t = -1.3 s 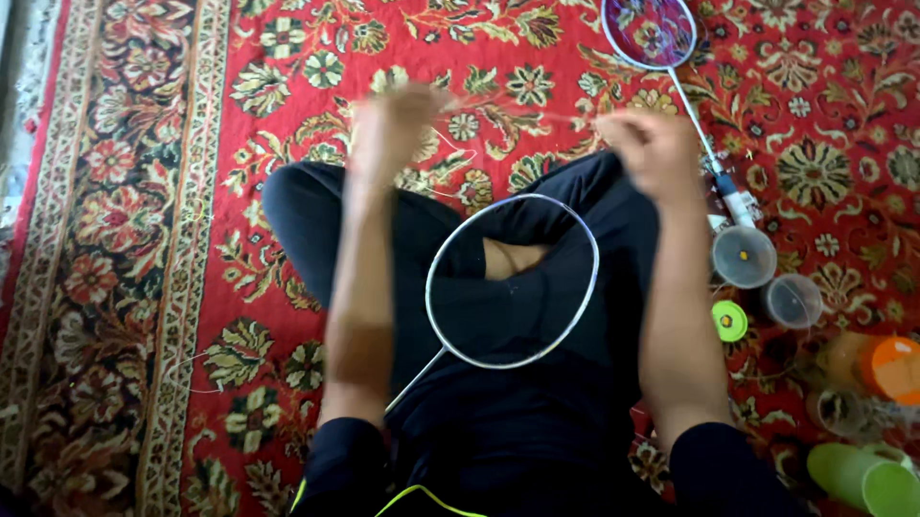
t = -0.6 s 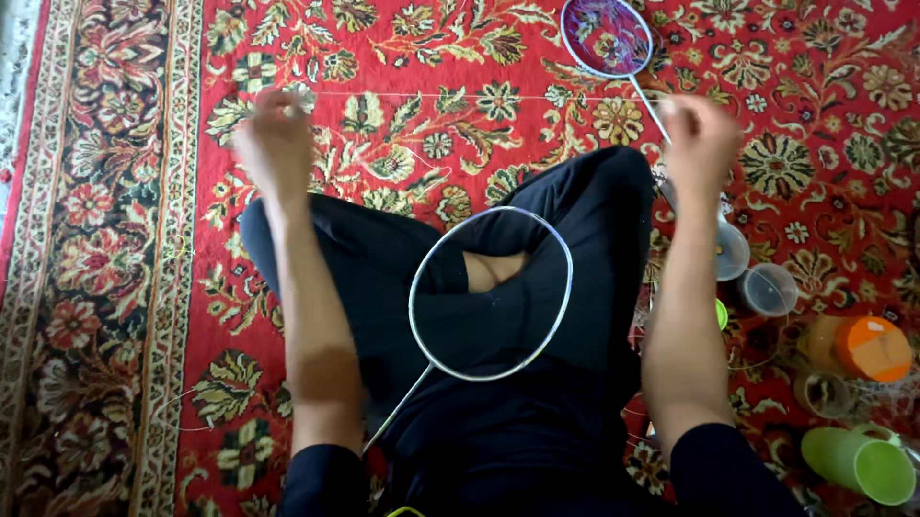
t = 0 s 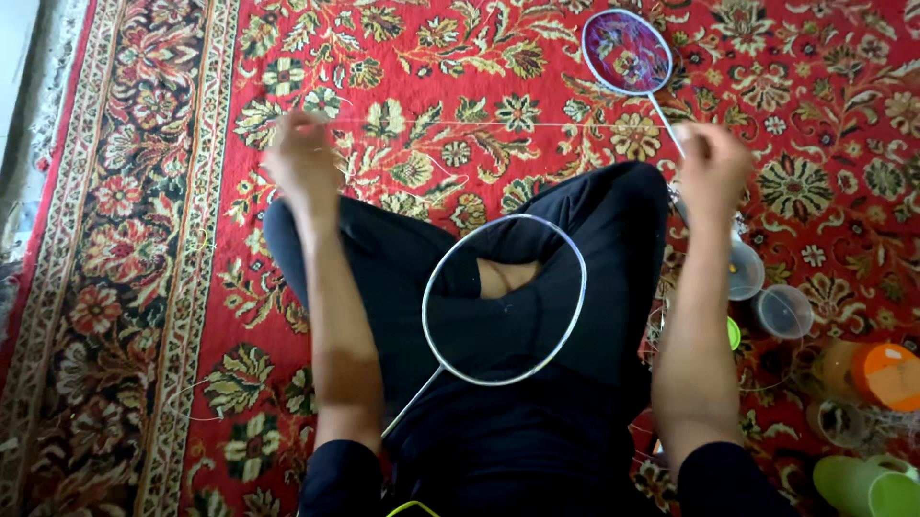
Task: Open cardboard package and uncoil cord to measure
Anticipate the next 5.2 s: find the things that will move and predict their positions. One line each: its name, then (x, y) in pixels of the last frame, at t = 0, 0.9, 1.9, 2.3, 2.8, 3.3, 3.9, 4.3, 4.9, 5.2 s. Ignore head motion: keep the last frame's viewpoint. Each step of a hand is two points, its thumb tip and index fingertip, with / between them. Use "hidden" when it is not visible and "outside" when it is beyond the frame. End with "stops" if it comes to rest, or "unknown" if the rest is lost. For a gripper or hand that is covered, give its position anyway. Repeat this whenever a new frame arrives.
thin white racket string: (496, 122) (512, 137) (469, 110) (502, 127) (523, 136) (360, 172) (504, 141) (381, 163) (394, 159) (486, 131)
left hand: (317, 120)/(321, 117) (495, 126)/(483, 99) (313, 103)/(283, 80) (444, 120)/(441, 120) (527, 130)/(523, 90) (451, 110)/(435, 74) (492, 125)/(481, 90) (296, 106)/(279, 95) (349, 120)/(315, 82) (413, 150)/(441, 133)
right hand: (680, 136)/(676, 129) (534, 138)/(532, 131) (697, 118)/(692, 116) (578, 134)/(570, 137) (524, 147)/(522, 144) (552, 133)/(552, 132) (521, 139)/(516, 143) (667, 117)/(659, 121) (622, 117)/(613, 120) (581, 132)/(570, 131)

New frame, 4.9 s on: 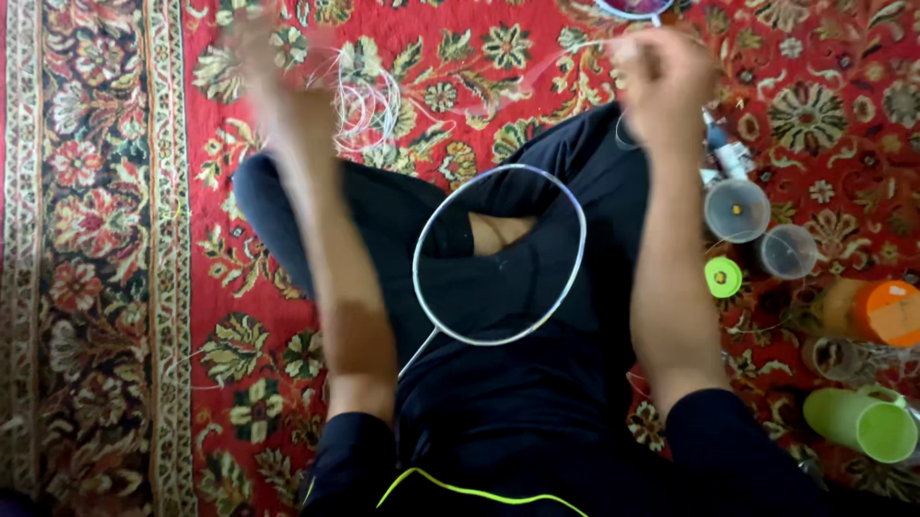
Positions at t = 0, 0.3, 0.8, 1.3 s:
thin white racket string: (367, 103) (470, 64) (466, 81) (501, 83)
left hand: (310, 59)/(262, 11) (387, 91)/(418, 68) (407, 107)/(426, 82) (484, 100)/(487, 91)
right hand: (627, 39)/(616, 43) (579, 60)/(567, 60) (566, 74)/(556, 71) (535, 82)/(528, 83)

